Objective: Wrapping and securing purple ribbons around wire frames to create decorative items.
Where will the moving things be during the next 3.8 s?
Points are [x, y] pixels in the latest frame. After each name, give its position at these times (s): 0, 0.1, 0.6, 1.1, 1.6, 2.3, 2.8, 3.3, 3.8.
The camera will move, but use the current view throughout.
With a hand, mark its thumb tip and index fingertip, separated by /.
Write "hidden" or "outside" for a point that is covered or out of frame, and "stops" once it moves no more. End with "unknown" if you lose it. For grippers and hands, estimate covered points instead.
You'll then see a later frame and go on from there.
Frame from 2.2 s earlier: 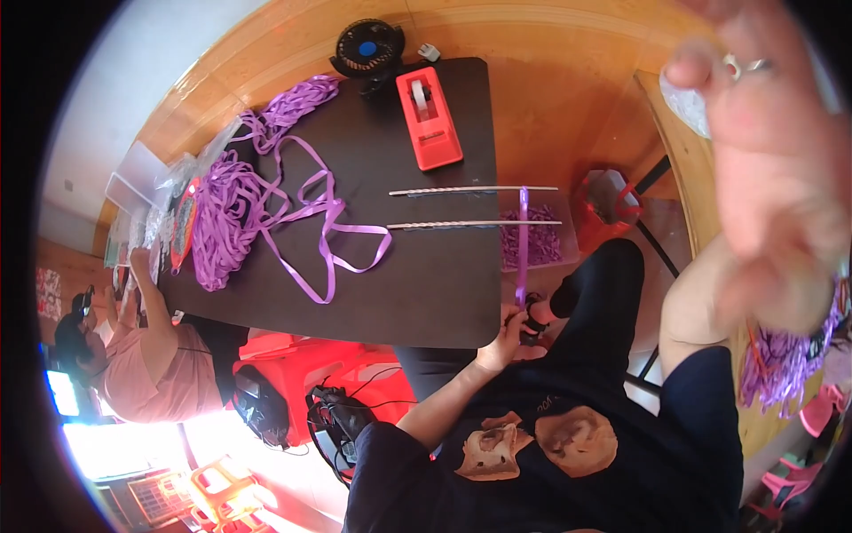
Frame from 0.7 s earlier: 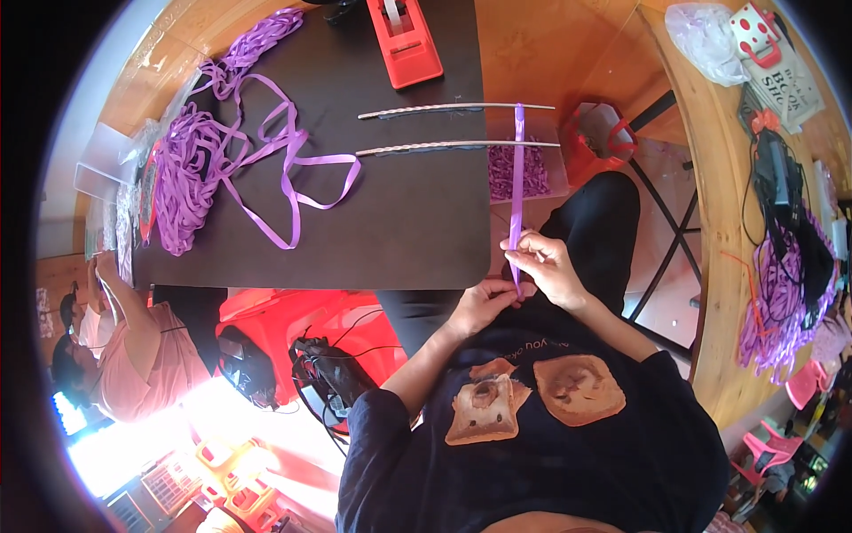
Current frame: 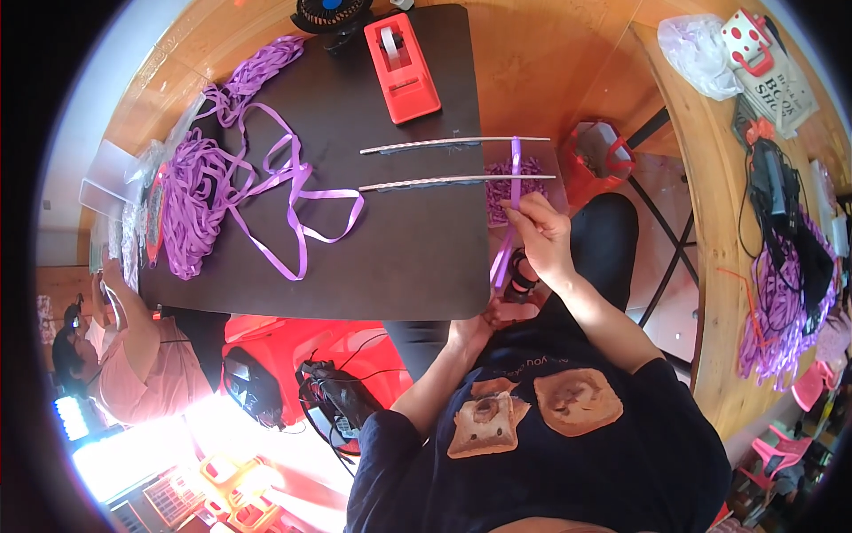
purple ribbon loop: [513, 211] [510, 210] [508, 204] [507, 206] [504, 210] [526, 185] [586, 212] [559, 251] [560, 249]
left hand: [490, 291]/[492, 290] [486, 283]/[488, 283] [489, 270]/[490, 271] [488, 277]/[487, 279] [491, 291]/[489, 293] [532, 208]/[504, 176] [570, 226]/[577, 216] [553, 265]/[553, 257] [557, 274]/[565, 272]
right hand: [510, 215]/[503, 202] [506, 216]/[499, 205] [506, 222]/[504, 215] [520, 294]/[505, 276] [504, 225]/[494, 212] [537, 217]/[534, 222] [602, 210]/[604, 203] [568, 255]/[553, 239] [564, 237]/[553, 226]

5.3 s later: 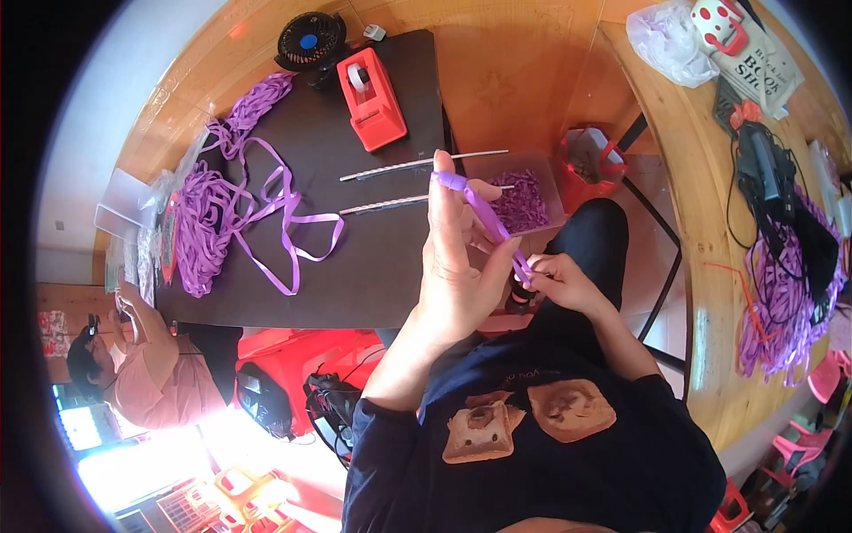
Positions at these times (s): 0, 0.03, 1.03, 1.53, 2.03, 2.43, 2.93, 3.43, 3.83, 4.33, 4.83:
purple ribbon loop: [487, 217] [487, 217] [479, 216] [532, 249] [522, 258] [517, 258] [536, 274] [536, 262] [529, 222] [491, 166] [496, 208]
left hand: [510, 246]/[426, 156] [511, 247]/[426, 156] [471, 214]/[432, 150] [497, 238]/[515, 223] [507, 267]/[515, 251] [509, 269]/[514, 263] [521, 276]/[533, 290] [517, 274]/[530, 279] [525, 241]/[532, 239] [492, 184]/[499, 177] [505, 255]/[510, 248]
right hand: [529, 281]/[530, 291] [529, 282]/[530, 291] [527, 285]/[527, 293] [546, 273]/[541, 262] [533, 252]/[530, 259] [526, 261]/[532, 264] [540, 287]/[534, 267] [551, 257]/[542, 247] [540, 196]/[530, 183] [487, 144]/[470, 131] [484, 224]/[474, 214]

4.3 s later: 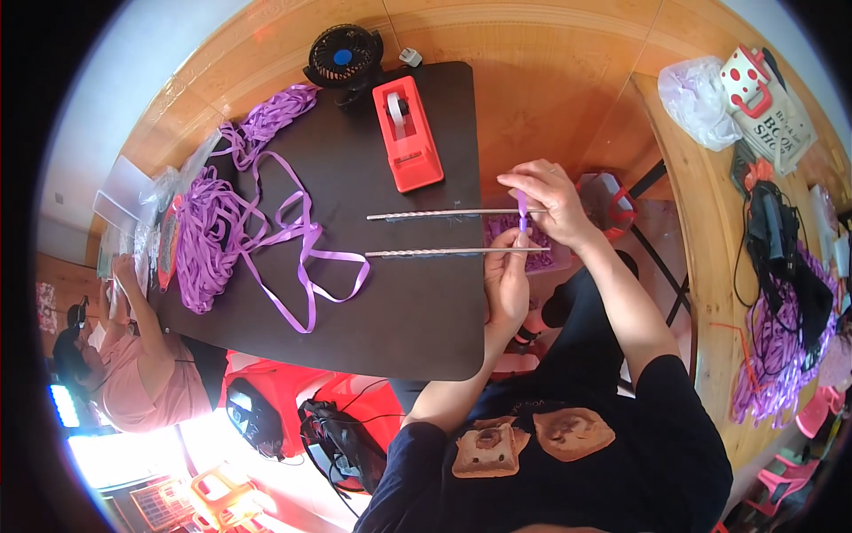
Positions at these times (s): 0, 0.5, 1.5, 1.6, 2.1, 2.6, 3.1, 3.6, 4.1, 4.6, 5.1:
purple ribbon loop: [523, 220] [519, 259] [512, 296] [513, 296] [515, 296] [519, 301] [522, 294] [515, 183] [515, 219] [516, 242] [518, 255]
left hand: [523, 239]/[529, 232] [526, 308]/[532, 302] [517, 342]/[509, 323] [518, 342]/[509, 324] [518, 341]/[516, 337] [519, 349]/[524, 349] [515, 354]/[525, 352] [531, 314]/[539, 301] [520, 240]/[506, 215] [522, 266]/[532, 264] [523, 281]/[533, 275]
right hand: [520, 197]/[506, 182] [504, 273]/[494, 261] [509, 389]/[498, 391] [509, 390]/[498, 391] [511, 390]/[500, 390] [534, 302]/[523, 286] [525, 308]/[518, 300] [514, 155]/[503, 158] [508, 195]/[505, 205] [533, 282]/[527, 284] [528, 326]/[532, 309]

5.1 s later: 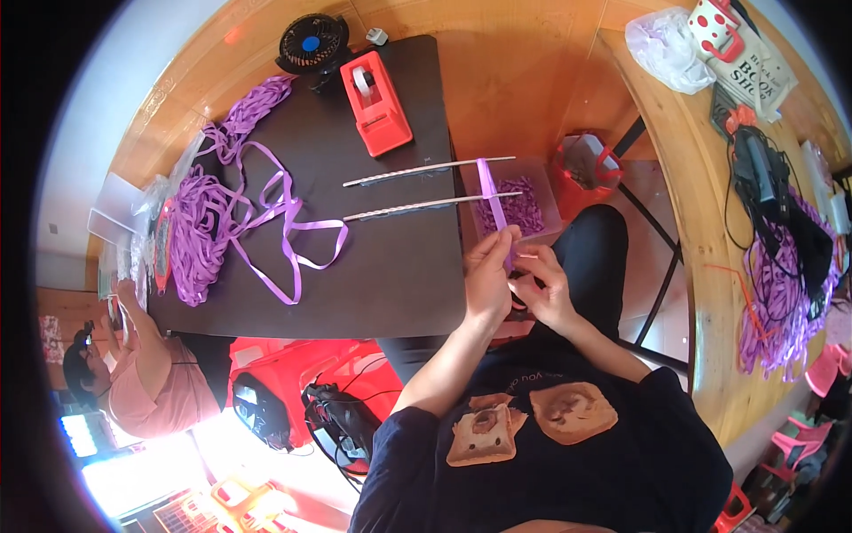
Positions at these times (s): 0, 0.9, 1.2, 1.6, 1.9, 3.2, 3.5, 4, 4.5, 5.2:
purple ribbon loop: [495, 211] [494, 218] [494, 219] [492, 219] [496, 221] [483, 185] [480, 184] [481, 186] [484, 188] [489, 183]
left hand: [502, 235]/[513, 228] [505, 278]/[514, 273] [508, 277]/[516, 274] [506, 286]/[516, 287] [513, 298]/[520, 287] [482, 187]/[483, 176] [484, 189]/[487, 179] [503, 209]/[498, 197] [453, 198]/[490, 193] [445, 183]/[498, 193]
right hand: [514, 281]/[516, 264] [518, 323]/[503, 296] [535, 270]/[526, 252] [506, 253]/[495, 242] [500, 251]/[494, 237] [505, 199]/[494, 179] [492, 211]/[484, 201] [487, 214]/[481, 212] [514, 209]/[509, 212] [371, 98]/[379, 114]

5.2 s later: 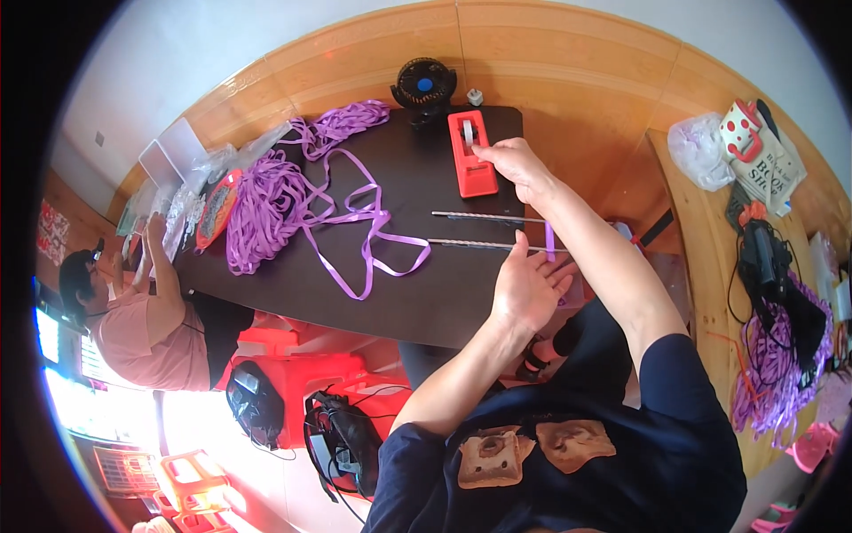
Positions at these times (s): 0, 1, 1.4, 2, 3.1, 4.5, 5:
right hand: [473, 148]/[474, 163] [494, 189]/[499, 193] [559, 224]/[564, 231] [551, 241]/[563, 244] [541, 245]/[561, 244] [559, 244]/[549, 244] [541, 242]/[533, 242]

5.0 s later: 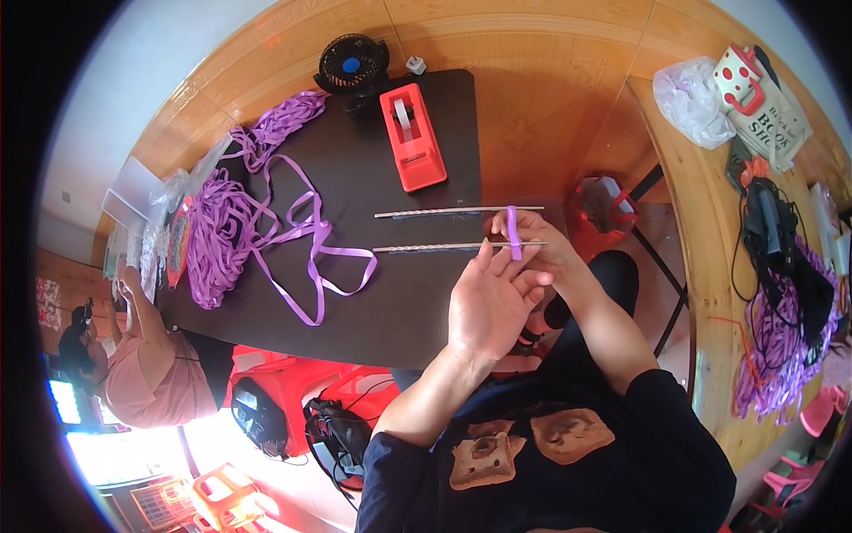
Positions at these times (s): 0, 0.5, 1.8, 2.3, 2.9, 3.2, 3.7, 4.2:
purple ribbon loop: [514, 233] [515, 232] [513, 232] [515, 232] [516, 232] [515, 232] [562, 228] hidden
long purple ribbon: [317, 248] [317, 248] [317, 248] [317, 248] [317, 248] [317, 248] [317, 248] [368, 277]
left hand: [479, 244]/[530, 243] [481, 243]/[530, 242] [480, 242]/[530, 241] [481, 241]/[532, 243] [482, 241]/[530, 242] [507, 255]/[537, 248] [403, 294]/[389, 273] [511, 361]/[512, 350]
right hand: [509, 229]/[500, 229] [534, 223]/[520, 197] [521, 206]/[498, 190] [533, 194]/[496, 186] [530, 221]/[505, 194] [518, 208]/[506, 196] [579, 207]/[573, 194] [509, 346]/[471, 321]

